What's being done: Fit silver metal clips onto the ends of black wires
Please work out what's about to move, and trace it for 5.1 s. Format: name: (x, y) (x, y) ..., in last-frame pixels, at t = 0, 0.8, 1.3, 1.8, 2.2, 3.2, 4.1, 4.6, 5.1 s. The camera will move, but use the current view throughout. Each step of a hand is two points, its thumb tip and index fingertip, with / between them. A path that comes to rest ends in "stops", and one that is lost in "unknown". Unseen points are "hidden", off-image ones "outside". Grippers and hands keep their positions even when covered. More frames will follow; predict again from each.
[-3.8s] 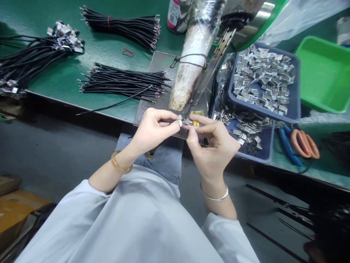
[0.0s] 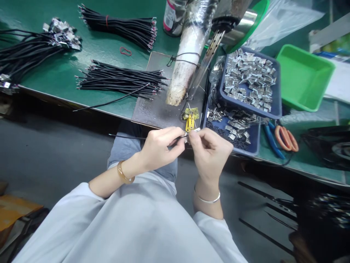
black wire: (143, 138) (138, 134) (154, 133) (157, 128) (156, 121) (147, 138) (178, 142) (150, 150) (148, 154)
silver metal clip: (191, 134) (187, 137) (183, 129) (182, 125) (183, 119) hidden hidden hidden hidden
thin silver solder wire: (192, 117) (189, 117) (194, 121) (189, 113) (190, 111) (194, 116) (194, 126) (216, 108) (223, 71)
left hand: (182, 138)/(180, 146) (178, 139)/(180, 144) (176, 132)/(179, 135) (177, 125)/(180, 132) (179, 118)/(180, 123) (170, 165)/(171, 177) (179, 139)/(180, 144) (166, 132)/(157, 132) (171, 136)/(161, 134)
right hand: (190, 129)/(191, 143) (190, 128)/(188, 143) (202, 132)/(206, 121) (185, 127)/(189, 131) (185, 121)/(188, 124) (186, 137)/(190, 145) (174, 145)/(179, 158) (213, 146)/(210, 145) (234, 89)/(245, 87)

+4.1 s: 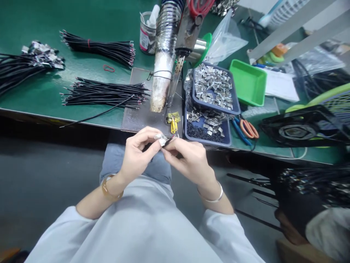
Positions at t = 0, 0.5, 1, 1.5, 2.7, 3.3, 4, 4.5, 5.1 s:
black wire: (166, 143) (143, 155) (141, 159) (142, 160) (152, 142) (153, 142) (147, 137) (146, 132) (146, 125)
silver metal clip: hidden hidden (208, 95) (211, 100) (168, 131) (170, 134) (167, 133) (166, 125) (167, 119)
thin silver solder wire: (177, 128) (190, 112) (193, 82) (192, 86) (174, 116) (174, 116) stops
left hand: (166, 140)/(167, 144) (155, 136)/(147, 138) (160, 139)/(150, 139) (163, 137)/(160, 137) (173, 136)/(166, 139) (168, 137)/(168, 143) (170, 133)/(163, 136) (167, 126)/(164, 133) (165, 120)/(165, 127)
right hand: (163, 147)/(169, 157) (193, 142)/(190, 142) (205, 95)/(212, 93) (211, 103)/(215, 104) (169, 134)/(168, 134) (170, 136)/(169, 137) (172, 138)/(171, 138) (170, 134)/(170, 135) (170, 127)/(168, 132)

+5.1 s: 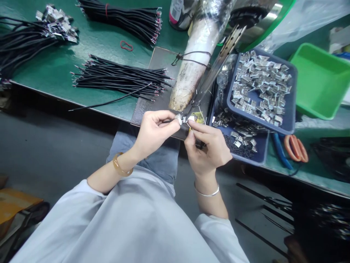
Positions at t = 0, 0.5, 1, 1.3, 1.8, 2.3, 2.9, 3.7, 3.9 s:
black wire: (160, 123) (160, 124) (160, 123) (161, 123) (165, 141) (150, 137) (159, 133) stops
silver metal clip: (186, 120) (187, 123) (187, 123) (187, 123) (189, 137) (186, 134) (184, 125) (185, 126) (182, 127)
thin silver solder wire: (201, 115) (201, 111) (201, 111) (201, 112) (205, 116) (210, 122) (200, 114) (201, 112) (207, 119)
left hand: (184, 120)/(182, 129) (180, 125)/(182, 130) (180, 125)/(183, 130) (178, 124)/(183, 129) (180, 137)/(184, 143) (175, 133)/(177, 141) (175, 124)/(179, 130) (175, 125)/(181, 129) (169, 125)/(176, 130)
right hand: (188, 130)/(185, 136) (187, 132)/(188, 136) (186, 131)/(188, 133) (186, 128)/(186, 130) (193, 129)/(198, 135) (211, 142)/(214, 140) (185, 132)/(186, 133) (188, 131)/(189, 132) (211, 136)/(211, 136)

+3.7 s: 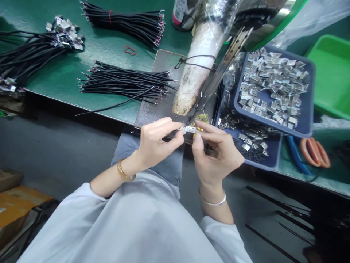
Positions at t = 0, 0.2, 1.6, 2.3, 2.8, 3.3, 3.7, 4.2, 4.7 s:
black wire: (165, 136) (163, 137) (5, 70) hidden hidden hidden hidden hidden hidden
black wire: (116, 105) (116, 105) (112, 108) (130, 144) (160, 144) (164, 147) (164, 151) (164, 152) (161, 150)
silver metal clip: (190, 129) (186, 130) (51, 40) stops
silver metal clip: hidden hidden hidden hidden (191, 141) (193, 147) (191, 152) (188, 155) (187, 151)
thin silver solder wire: (206, 115) (212, 123) hidden hidden (210, 114) (211, 117) (210, 116) (211, 117) (207, 118)
left hand: (179, 129)/(185, 133) (173, 129)/(180, 134) (132, 102)/(137, 105) (167, 137)/(166, 141) (206, 155)/(186, 151) (207, 157)/(184, 157) (206, 157)/(179, 164) (204, 165)/(183, 166) (195, 167)/(185, 166)
right hand: (192, 135)/(194, 136) (216, 140)/(217, 140) unknown

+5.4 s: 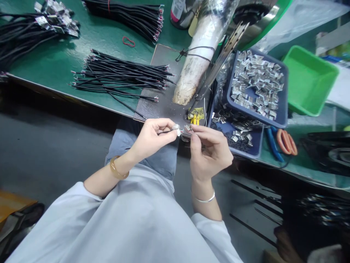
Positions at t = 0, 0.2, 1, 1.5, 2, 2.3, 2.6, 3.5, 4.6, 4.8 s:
black wire: (158, 132) (159, 129) (162, 121) (159, 129) (161, 122) (160, 118) (161, 117) (154, 126) (161, 147) (162, 144)
silver metal clip: (186, 131) (186, 124) (191, 114) (188, 119) (187, 119) (187, 116) (189, 115) (187, 118) (195, 163) (199, 163)
thin silver solder wire: (205, 111) (205, 108) (205, 107) (205, 110) (204, 105) (202, 105) (204, 103) (203, 107) (242, 108) (237, 97)
left hand: (187, 135)/(179, 136) (188, 127)/(181, 130) (191, 118)/(185, 121) (185, 123)/(184, 127) (188, 122)/(187, 125) (186, 117)/(186, 123) (186, 118)/(189, 124) (181, 121)/(185, 123) (194, 159)/(190, 162) (204, 163)/(189, 161)
right hand: (189, 135)/(190, 134) (186, 131)/(188, 133) (187, 123)/(186, 126) (186, 126)/(186, 130) (189, 122)/(190, 128) (188, 120)/(189, 125) (188, 122)/(191, 127) (187, 123)/(188, 128) (243, 132)/(233, 137) (222, 123)/(221, 129)

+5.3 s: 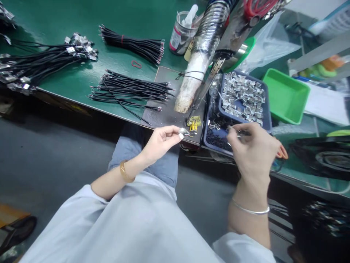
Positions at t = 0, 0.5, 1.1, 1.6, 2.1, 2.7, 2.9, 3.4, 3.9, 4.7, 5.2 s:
black wire: (160, 138) (159, 144) (156, 145) (156, 139) (158, 132) (157, 133) (154, 136) (175, 163) (192, 147) (159, 152) (159, 147)
silver metal clip: (189, 134) (196, 133) (196, 141) (191, 133) (189, 125) (188, 128) (190, 135) hidden hidden hidden hidden
left hand: (192, 137)/(184, 136) (187, 140)/(184, 143) (190, 143)/(190, 148) (185, 134)/(186, 135) (183, 124)/(187, 127) (183, 128)/(186, 131) (185, 134)/(187, 139) (168, 191)/(167, 199) (187, 146)/(188, 146) (190, 142)/(177, 143) (192, 137)/(179, 137)
right hand: (226, 127)/(229, 133) (199, 133)/(192, 140) (200, 134)/(196, 139) (217, 137)/(219, 134) (191, 128)/(193, 130) (192, 132)/(193, 134) (203, 133)/(206, 136) (172, 156)/(179, 162) (184, 149)/(190, 159) (246, 112)/(252, 113) (246, 102)/(254, 104)

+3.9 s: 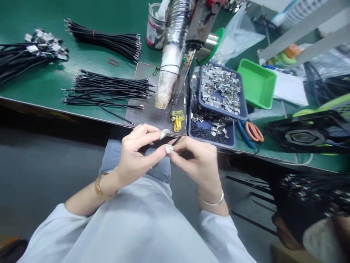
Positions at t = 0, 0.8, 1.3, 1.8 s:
black wire: (174, 144) (144, 153) (143, 148) (144, 147)
left hand: (169, 144)/(170, 144) (173, 140)/(161, 142) (173, 134)/(162, 136) (172, 140)/(166, 139)
right hand: (167, 147)/(174, 156) (224, 104)/(228, 104) (223, 94)/(230, 96) (219, 101)/(219, 101)

